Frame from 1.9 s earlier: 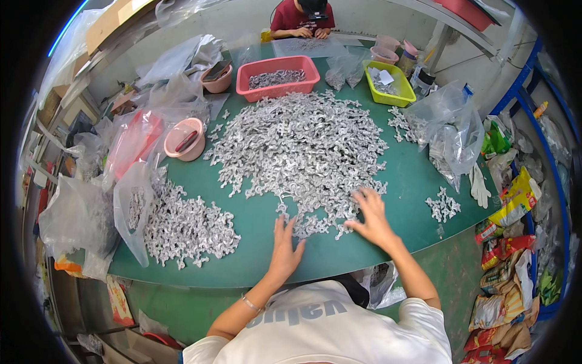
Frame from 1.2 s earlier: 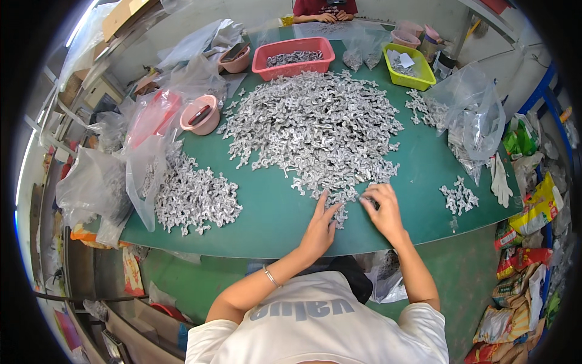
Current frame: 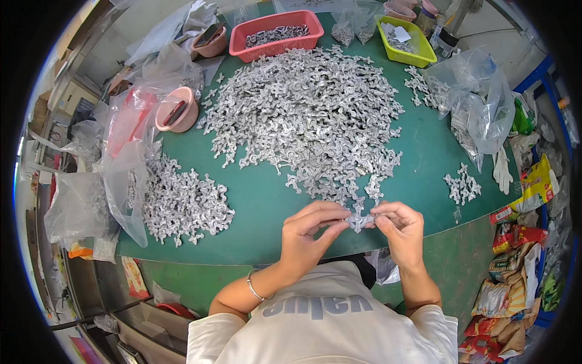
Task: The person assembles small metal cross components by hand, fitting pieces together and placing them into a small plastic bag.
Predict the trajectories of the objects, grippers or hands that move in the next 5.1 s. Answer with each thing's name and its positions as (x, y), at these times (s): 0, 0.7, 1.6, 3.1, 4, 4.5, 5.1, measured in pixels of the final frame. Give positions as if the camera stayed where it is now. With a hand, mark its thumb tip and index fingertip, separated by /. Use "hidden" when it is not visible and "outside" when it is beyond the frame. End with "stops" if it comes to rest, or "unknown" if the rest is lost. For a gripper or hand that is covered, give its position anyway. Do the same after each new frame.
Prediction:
small metal cross: (360, 221) (345, 217) (229, 206) (239, 200) stops
small metal cross: (374, 189) (374, 189) (370, 190) (334, 228) (345, 239) (354, 248) (352, 249)
left hand: (343, 226)/(347, 213) (333, 211)/(336, 218) (229, 203)/(228, 198) (320, 227)/(323, 234) (337, 257)/(341, 252) (347, 269)/(350, 263) (346, 272)/(349, 266)
right hand: (374, 219)/(371, 208) (368, 224)/(364, 227) (374, 196)/(377, 183) (354, 220)/(349, 228) (364, 219)/(361, 235) (370, 224)/(368, 244) (367, 224)/(369, 246)

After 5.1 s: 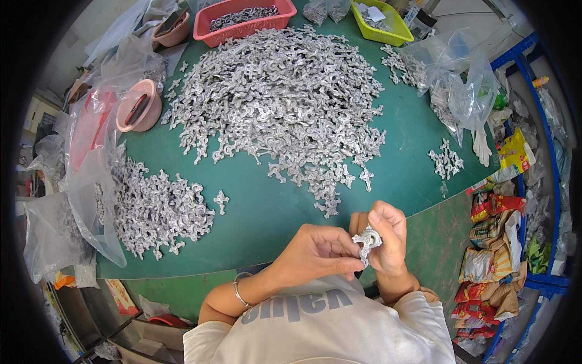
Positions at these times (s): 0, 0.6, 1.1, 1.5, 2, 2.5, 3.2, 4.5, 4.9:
small metal cross: (367, 241) (368, 242) (368, 241) (370, 243) (366, 247) (368, 246) (366, 250) (210, 216) hidden
small metal cross: (366, 177) (366, 177) (366, 177) (366, 177) (366, 177) (366, 177) (366, 177) (367, 177) (375, 186)
left hand: (357, 265)/(358, 258) (357, 265)/(358, 258) (356, 261)/(359, 255) (355, 263)/(359, 255) (347, 260)/(350, 258) (349, 265)/(350, 259) (351, 277)/(355, 265) (218, 224)/(212, 220) (226, 217)/(220, 206)
right hand: (373, 211)/(376, 234) (375, 213)/(378, 234) (377, 212)/(379, 231) (382, 217)/(381, 234) (383, 226)/(378, 239) (385, 224)/(379, 239) (375, 223)/(375, 240) (369, 189)/(377, 175) (378, 197)/(375, 190)

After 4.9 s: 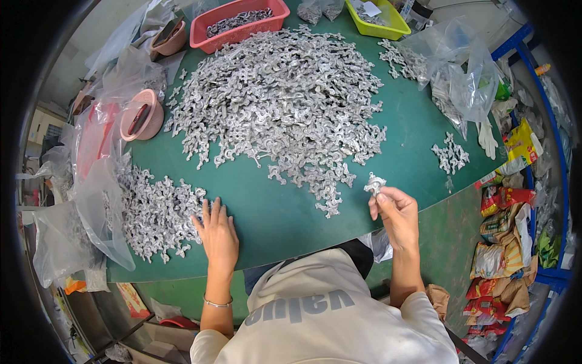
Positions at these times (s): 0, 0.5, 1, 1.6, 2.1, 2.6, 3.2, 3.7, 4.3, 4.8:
small metal cross: (375, 185) (324, 225) (323, 231) (326, 239) (335, 239) (341, 241) (347, 244) (348, 244) (366, 217) (375, 203)
small metal cross: hidden hidden hidden hidden hidden hidden (340, 180) (340, 180) (340, 180) (348, 199)
left hand: (230, 220)/(224, 208) (314, 233)/(319, 206) (314, 236)/(321, 215) (319, 241)/(324, 220) (323, 225)/(331, 235) (330, 223)/(338, 235) (345, 224)/(346, 241) (346, 223)/(348, 241) (332, 223)/(340, 208) (333, 214)/(339, 191)
right hand: (379, 196)/(376, 189) (343, 234)/(334, 229) (328, 249)/(338, 227) (341, 249)/(342, 226) (354, 254)/(354, 228) (349, 263)/(361, 221) (348, 274)/(364, 225) (347, 268)/(366, 225) (355, 186)/(361, 176) (354, 201)/(361, 184)

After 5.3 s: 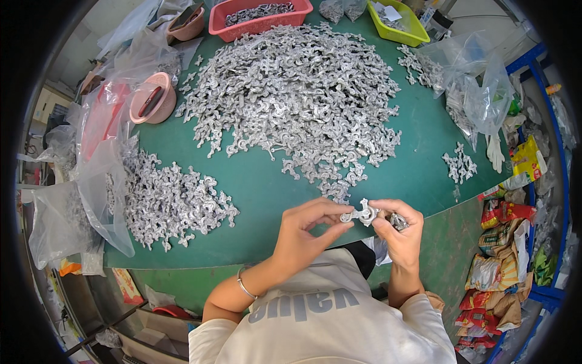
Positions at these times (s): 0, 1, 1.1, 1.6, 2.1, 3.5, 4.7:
small metal cross: (363, 215) (366, 227) (366, 227) (364, 228) (364, 225) (374, 231) (370, 225)
left hand: (346, 226)/(350, 209) (355, 241)/(354, 225) (354, 240)/(353, 225) (354, 242)/(354, 228) (352, 237)/(353, 223) (362, 259)/(363, 241) (352, 247)/(355, 229)
right hand: (369, 221)/(370, 203) (383, 224)/(370, 210) (383, 224)/(369, 210) unknown

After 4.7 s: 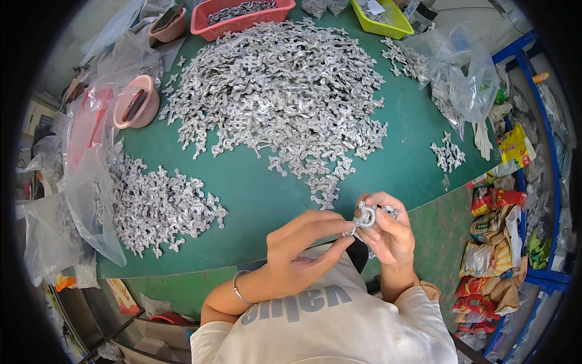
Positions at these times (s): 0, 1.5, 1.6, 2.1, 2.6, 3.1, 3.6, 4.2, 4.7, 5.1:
small metal cross: (390, 212) (389, 191) (398, 183) (383, 189) (386, 216) (393, 233) (394, 238) (392, 235) (370, 206) (367, 208)
small metal cross: (345, 167) (345, 167) (345, 167) (359, 168) (356, 196) (353, 213) (357, 218) (358, 217) hidden hidden
left hand: (345, 241)/(348, 223) (339, 215)/(338, 193) (337, 213)/(338, 194) (326, 205)/(332, 185) (340, 214)/(348, 189) (334, 216)/(340, 192) (335, 219)/(342, 193) (340, 218)/(345, 196) (319, 205)/(321, 185) (319, 210)/(319, 197)
right hand: (380, 211)/(363, 201) (397, 171)/(392, 171) (382, 172)/(381, 170) (366, 182)/(366, 183) (362, 209)/(361, 212) (361, 221)/(373, 211) (361, 231)/(374, 217) (360, 231)/(373, 204) (383, 180)/(374, 197) (351, 165)/(356, 158)

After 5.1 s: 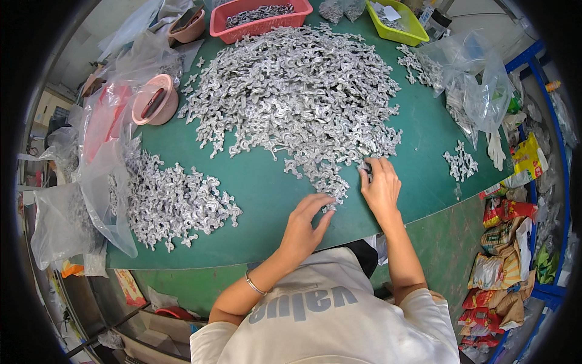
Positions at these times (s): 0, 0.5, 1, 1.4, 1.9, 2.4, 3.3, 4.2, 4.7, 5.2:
small metal cross: (377, 213) (373, 215) (378, 211) (379, 214) (387, 221) hidden hidden (379, 187) (393, 181) (392, 168)
small metal cross: (365, 167) (357, 202) (350, 203) (355, 216) (362, 226) (356, 229) (222, 208) hidden hidden hidden
small metal cross: hidden hidden hidden hidden hidden hidden hidden (360, 184) (374, 170) (376, 157)
left hand: (331, 214)/(331, 201) (341, 212)/(343, 187) (339, 217)/(340, 198) (341, 230)/(342, 208) (349, 242)/(352, 220) (343, 236)/(344, 219) (232, 219)/(226, 206) (345, 214)/(352, 196) (335, 199)/(342, 186) (351, 182)/(353, 179)
right hand: (364, 170)/(369, 164) (366, 194)/(361, 205) (401, 196)/(362, 175) (392, 194)/(369, 181) (380, 221)/(366, 206) (384, 209)/(365, 209) (350, 191)/(351, 180) (364, 188)/(369, 176) (376, 180)/(380, 174) (371, 168)/(377, 157)

